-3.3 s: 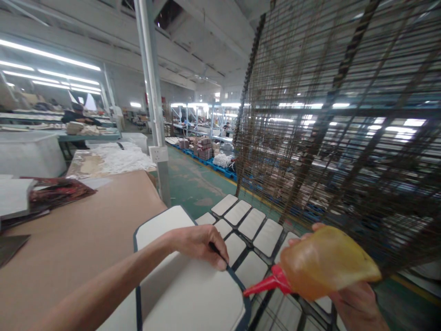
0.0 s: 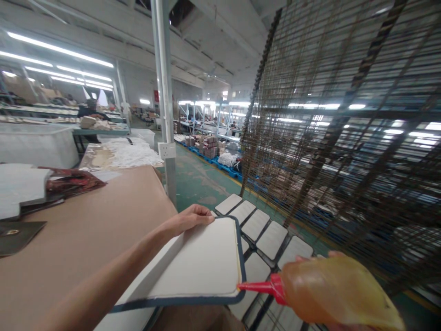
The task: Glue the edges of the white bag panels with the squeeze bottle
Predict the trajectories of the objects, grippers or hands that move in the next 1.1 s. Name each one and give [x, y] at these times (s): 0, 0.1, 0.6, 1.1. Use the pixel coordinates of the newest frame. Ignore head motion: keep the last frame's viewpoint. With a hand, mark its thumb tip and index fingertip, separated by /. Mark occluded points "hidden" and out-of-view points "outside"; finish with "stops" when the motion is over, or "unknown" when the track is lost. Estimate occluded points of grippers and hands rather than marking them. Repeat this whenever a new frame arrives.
white bag panel with dark trim: [189, 265] [188, 265] [202, 260] [212, 257]
left hand: [219, 219]/[210, 225] [217, 218]/[209, 223] [211, 211]/[204, 220] [207, 218]/[202, 227]

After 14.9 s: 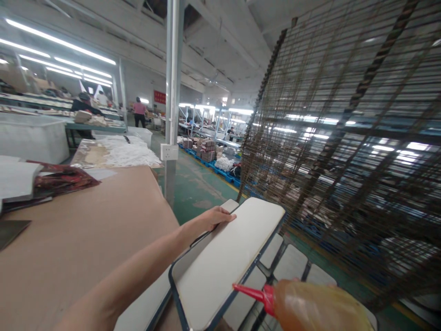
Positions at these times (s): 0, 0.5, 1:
amber squeeze bottle with red nozzle: [316, 309] [320, 298] [323, 287]
white bag panel with dark trim: [227, 257] [231, 251] [229, 247]

